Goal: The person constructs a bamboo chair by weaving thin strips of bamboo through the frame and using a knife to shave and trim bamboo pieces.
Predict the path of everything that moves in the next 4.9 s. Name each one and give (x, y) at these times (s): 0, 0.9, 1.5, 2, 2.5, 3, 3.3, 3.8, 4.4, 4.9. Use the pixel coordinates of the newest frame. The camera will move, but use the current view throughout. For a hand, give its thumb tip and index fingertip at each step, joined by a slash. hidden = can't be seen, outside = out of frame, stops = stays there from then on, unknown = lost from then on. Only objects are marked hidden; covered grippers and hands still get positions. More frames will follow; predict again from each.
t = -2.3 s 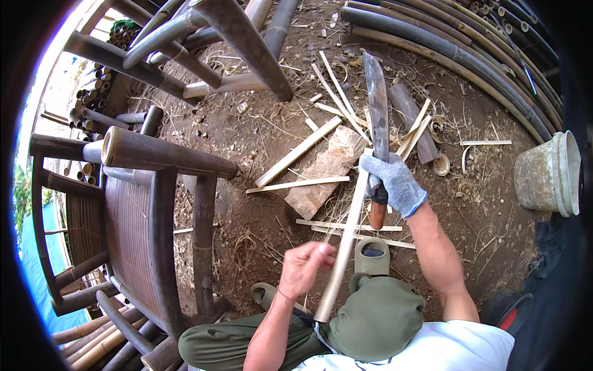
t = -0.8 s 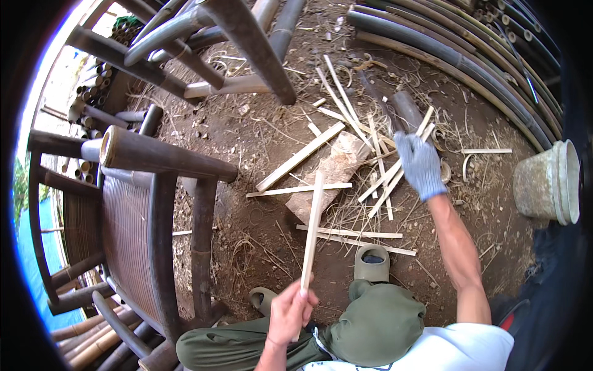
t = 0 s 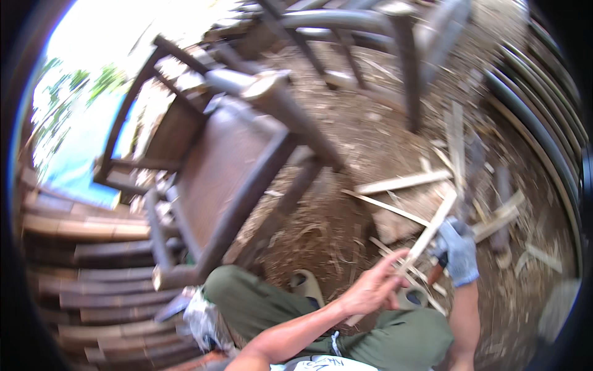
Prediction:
machete with wooden handle: (463, 209) (468, 213) hidden hidden hidden hidden (493, 152) (147, 104) (148, 112) (153, 105)
thin bamboo strip: (412, 255) (159, 99) (163, 104) (155, 105) (158, 92) (158, 91) (150, 111) (152, 115) (152, 124) (155, 123)
left hand: (398, 273)/(407, 257) (164, 95)/(162, 102) (165, 102)/(164, 113) (157, 109)/(155, 108) (157, 91)/(154, 104) (163, 94)/(158, 105) (159, 120)/(138, 120) (162, 146)/(145, 138) stops
right hand: (443, 226)/(442, 233) (460, 238)/(462, 234) (455, 238)/(464, 230) (452, 239)/(463, 231) (451, 239)/(463, 231) (451, 237)/(464, 229) (466, 174)/(487, 146) (166, 97)/(168, 91) (162, 101)/(163, 98) (173, 102)/(176, 99)

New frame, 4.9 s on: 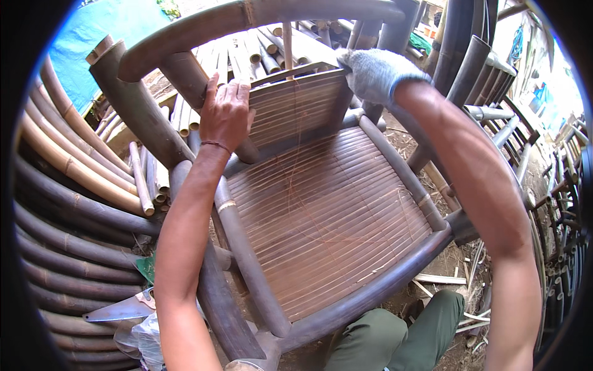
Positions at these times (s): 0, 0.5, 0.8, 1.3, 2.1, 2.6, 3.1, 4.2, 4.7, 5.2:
machete with wooden handle: (332, 58) (338, 78) (335, 127) (348, 98) (398, 194) stops
thin bamboo strip: (285, 73) (289, 76) (264, 83) (282, 76) (294, 70) stops
thin orange binding cord: (291, 185) (291, 185) (291, 185) (291, 185) (291, 185) (297, 124) (296, 65) (291, 141) (313, 127) (336, 111)
left hand: (248, 108)/(243, 83) (247, 106)/(245, 80) (196, 90)/(203, 78) (234, 110)/(240, 81) (274, 125)/(299, 102) (352, 144)/(349, 140) (246, 64)/(251, 62) (281, 90)/(279, 92) (266, 53)/(271, 55) (276, 71)/(285, 67)
right hand: (357, 87)/(350, 81) (362, 102)/(356, 92) (364, 157)/(358, 124) (373, 125)/(362, 101) (406, 209)/(408, 192) (364, 191)/(358, 160) (348, 44)/(354, 51) (329, 194)/(328, 183) (505, 262)/(507, 261) unknown

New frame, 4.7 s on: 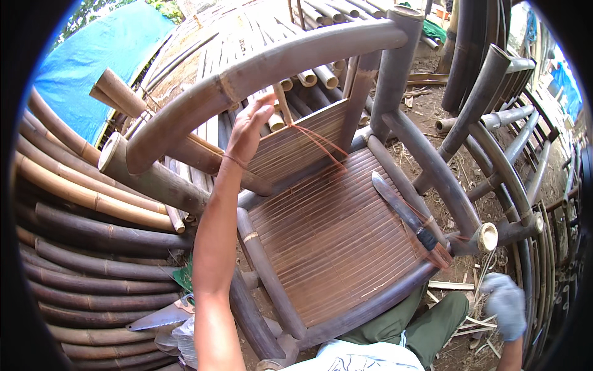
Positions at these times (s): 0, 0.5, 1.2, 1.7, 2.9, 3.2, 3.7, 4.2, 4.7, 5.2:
thin orange binding cord: (329, 151) (350, 141) (302, 125) (299, 117) (323, 137) (316, 136) (312, 137) (312, 137) (305, 136) (310, 134)
left hand: (268, 104)/(275, 94) (282, 118)/(291, 107) (292, 127)/(292, 122) (267, 114)/(269, 100) (308, 132)/(310, 129) (308, 134)/(313, 134) (303, 137)/(305, 132) (303, 137)/(304, 133) (300, 137)/(298, 132) (301, 133)/(302, 128)

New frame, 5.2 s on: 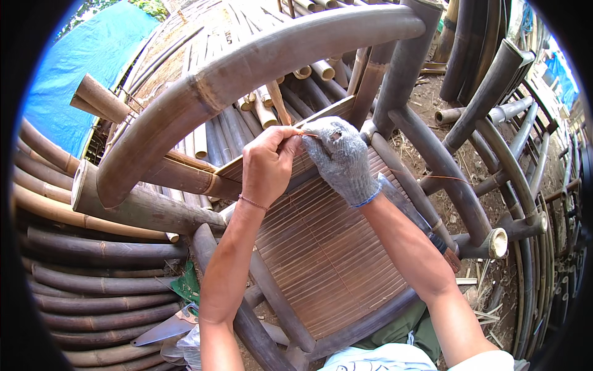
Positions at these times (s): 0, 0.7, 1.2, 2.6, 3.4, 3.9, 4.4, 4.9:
left hand: (298, 137)/(299, 131) (299, 138)/(298, 133) (294, 136)/(293, 134) (305, 142)/(303, 137) (306, 142)/(304, 136) (303, 140)/(302, 136) (307, 140)/(307, 134) (307, 143)/(310, 137)
right hand: (306, 142)/(307, 134) (311, 138)/(313, 135) (304, 145)/(305, 134) (334, 132)/(327, 119) (319, 142)/(320, 134) (327, 133)/(331, 124) (326, 141)/(327, 137) (332, 147)/(335, 133)

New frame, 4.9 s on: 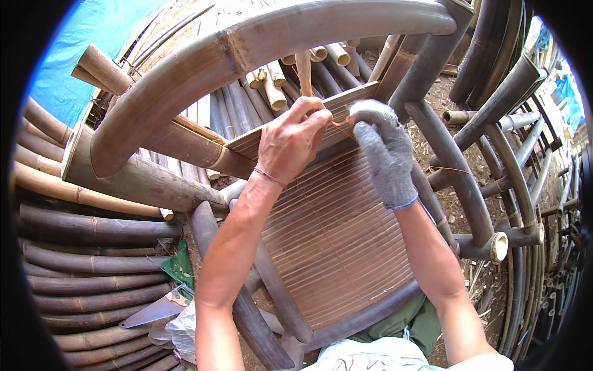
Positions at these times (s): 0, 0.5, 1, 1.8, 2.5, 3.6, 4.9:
machete with wooden handle: (402, 198) (402, 198) (402, 198) (402, 198) (402, 198) (474, 352) (466, 300)
bamboo slat: (458, 283) (458, 283) (458, 283) (458, 283) (458, 283) (440, 275) (486, 304)
thin orange binding cord: (339, 122) (377, 128) (356, 126) (350, 133) (504, 304) stops
left hand: (325, 124)/(328, 118) (270, 110)/(277, 72) (297, 113)/(296, 89) (297, 114)/(291, 92) (437, 264)/(446, 248) (440, 276)/(442, 272) (483, 304)/(489, 302)
right hand: (352, 131)/(355, 117) (469, 174)/(461, 193) (377, 131)/(376, 127) (387, 167)/(383, 157) (445, 338)/(445, 320) (465, 362)/(466, 361) (477, 329)/(480, 322)

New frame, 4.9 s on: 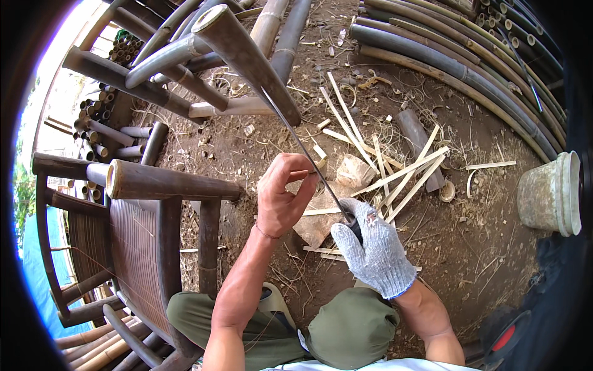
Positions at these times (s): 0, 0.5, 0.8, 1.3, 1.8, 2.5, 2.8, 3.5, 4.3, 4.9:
machete with wooden handle: (324, 184) (325, 185) (330, 175) (358, 160) (334, 158) (378, 194) (322, 210) (389, 144) (357, 160) (355, 178)
bamboo slat: (310, 173) (314, 173) (321, 169) (315, 174) (305, 177) (284, 225) (288, 208) (327, 241) (333, 236) (319, 267)
left hand: (313, 176)/(310, 164) (316, 178)/(313, 166) (289, 156)/(284, 128) (386, 129)/(360, 107) (358, 124)/(338, 114) (273, 251)/(269, 252) (292, 252)/(294, 244) (308, 297)/(312, 282) (316, 286)/(323, 271) (324, 252)/(316, 232)
right hand: (335, 228)/(344, 205) (338, 229)/(346, 207) (340, 218)/(350, 209) (351, 190)/(366, 184) (343, 189)/(354, 188) (379, 225)/(386, 211) (335, 236)/(345, 218) (390, 169)/(395, 181) (369, 181)/(381, 188) (339, 198)/(337, 211)

